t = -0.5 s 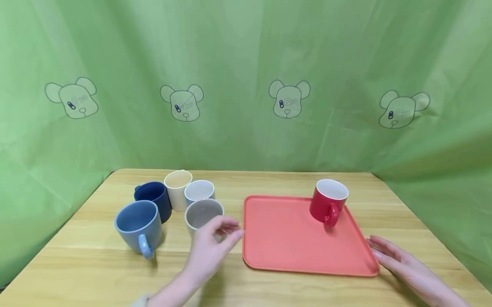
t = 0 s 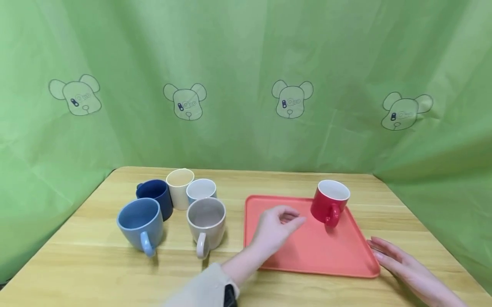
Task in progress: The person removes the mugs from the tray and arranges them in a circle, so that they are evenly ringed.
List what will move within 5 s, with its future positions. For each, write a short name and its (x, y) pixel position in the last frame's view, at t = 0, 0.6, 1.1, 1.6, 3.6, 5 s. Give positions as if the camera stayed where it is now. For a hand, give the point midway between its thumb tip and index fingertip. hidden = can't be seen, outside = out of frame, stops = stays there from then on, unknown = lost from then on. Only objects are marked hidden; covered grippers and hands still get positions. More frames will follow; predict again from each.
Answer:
red mug with white interior: (330, 203) (330, 203) (332, 201) (332, 200) (314, 193) (184, 205)
left hand: (314, 216) (338, 207) (346, 213) (354, 218) (323, 208) (186, 233)

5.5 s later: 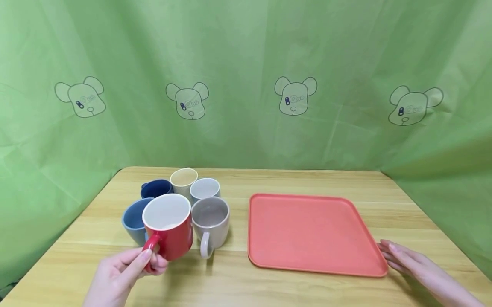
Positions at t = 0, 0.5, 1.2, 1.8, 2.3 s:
red mug with white interior: (168, 227) (175, 239) (175, 245) stops
left hand: (171, 255) (178, 263) (180, 266) stops

